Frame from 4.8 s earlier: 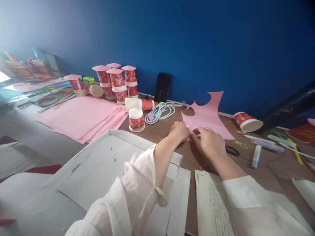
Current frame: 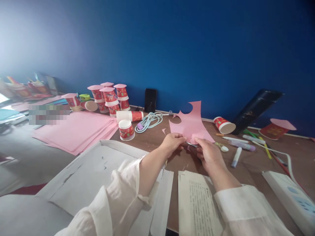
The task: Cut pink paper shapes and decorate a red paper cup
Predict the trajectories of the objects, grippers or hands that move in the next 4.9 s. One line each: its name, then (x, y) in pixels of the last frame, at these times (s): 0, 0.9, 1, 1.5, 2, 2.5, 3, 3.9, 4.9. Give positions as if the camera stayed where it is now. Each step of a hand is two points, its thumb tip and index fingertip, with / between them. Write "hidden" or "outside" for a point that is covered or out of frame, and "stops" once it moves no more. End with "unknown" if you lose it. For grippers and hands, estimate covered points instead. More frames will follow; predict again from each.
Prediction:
left hand: (187, 138)/(186, 140) (187, 137)/(185, 140) (187, 137)/(185, 140) (187, 137)/(185, 139) (187, 138)/(185, 140) (187, 138)/(185, 140) (188, 139)/(185, 141) (194, 139)/(189, 142) (194, 143)/(187, 137)
right hand: (194, 138)/(196, 141) (192, 138)/(195, 141) (192, 138)/(195, 141) (192, 137)/(195, 142) (192, 137)/(194, 141) (192, 137)/(194, 142) (192, 137)/(193, 142) (192, 138)/(192, 143) (193, 136)/(194, 135)

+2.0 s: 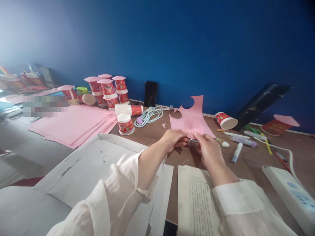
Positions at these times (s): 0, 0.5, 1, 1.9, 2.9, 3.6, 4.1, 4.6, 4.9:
left hand: (188, 132)/(186, 135) (188, 133)/(186, 135) (189, 134)/(186, 136) (195, 134)/(190, 137) (195, 138)/(188, 132) (196, 137)/(188, 131) (192, 136)/(187, 130) (194, 137)/(186, 130) (184, 132)/(184, 126)
right hand: (193, 132)/(195, 136) (193, 132)/(195, 137) (194, 132)/(194, 137) (193, 133)/(193, 138) (194, 131)/(195, 130) (193, 131)/(194, 130) unknown

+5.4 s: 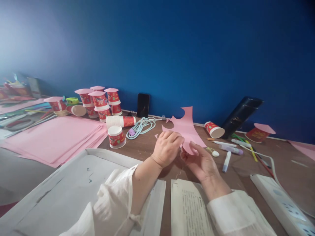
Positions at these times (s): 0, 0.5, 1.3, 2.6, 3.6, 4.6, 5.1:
pink paper circle shaped into a shallow cone: (188, 147) (186, 145) (185, 141) (182, 142) (183, 136) (184, 138) (188, 140)
left hand: (178, 141)/(182, 141) (179, 137)/(179, 143) (183, 145)/(181, 143) (185, 144)/(181, 145) (185, 144)/(182, 144) (189, 144)/(184, 148) (174, 130)/(167, 127)

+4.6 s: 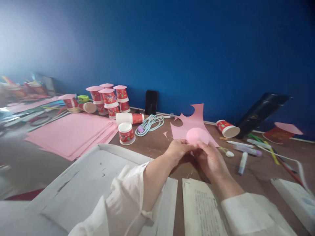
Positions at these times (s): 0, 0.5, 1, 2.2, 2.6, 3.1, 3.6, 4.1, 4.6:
pink paper circle shaped into a shallow cone: (198, 137) (202, 139) (206, 141) (199, 143) (193, 144) (193, 144) hidden hidden hidden
red paper cup with white rims: (127, 133) (127, 133) (127, 134) (187, 139) (182, 137) (182, 138) (187, 148) stops
small whitish piece of glue stick: (230, 154) (230, 154) (230, 154) (230, 154) (230, 154) (227, 153) (212, 138) (201, 138) (195, 143)
left hand: (203, 144)/(196, 147) (186, 128)/(178, 124) (132, 133)/(118, 122) (192, 145)/(182, 131) (187, 143)/(179, 129) (188, 144)/(179, 128) (191, 157)/(183, 134) (197, 160)/(185, 138) (195, 158)/(187, 144)
right hand: (199, 140)/(196, 136) (203, 140)/(203, 136) (206, 141)/(208, 142) (194, 144)/(196, 136) (248, 143)/(244, 140) (222, 151)/(226, 153) (213, 136)/(214, 134) (203, 141)/(202, 137) (198, 143)/(196, 141)

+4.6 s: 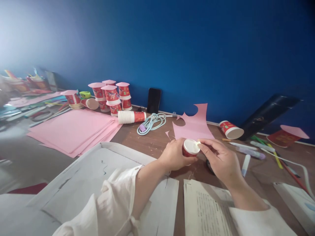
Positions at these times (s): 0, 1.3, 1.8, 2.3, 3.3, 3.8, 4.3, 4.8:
small whitish piece of glue stick: (198, 144) (212, 143) (205, 143) (204, 143) (201, 144) (198, 141) stops
right hand: (201, 145)/(199, 142) (210, 144)/(212, 140) (206, 145)/(208, 141) unknown

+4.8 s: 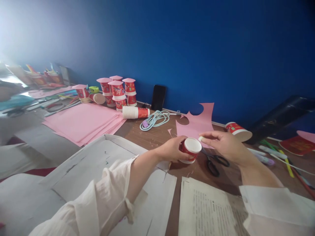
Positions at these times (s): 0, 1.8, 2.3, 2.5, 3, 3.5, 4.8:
small whitish piece of glue stick: (200, 138) (191, 138) (190, 136) (189, 140) (189, 139) (194, 135) (192, 139)
right hand: (201, 138)/(200, 135) (190, 137)/(189, 135) (190, 136)/(189, 133) (190, 142)/(189, 139) (188, 139)/(187, 139) (194, 135)/(196, 133) (192, 140)/(192, 139)

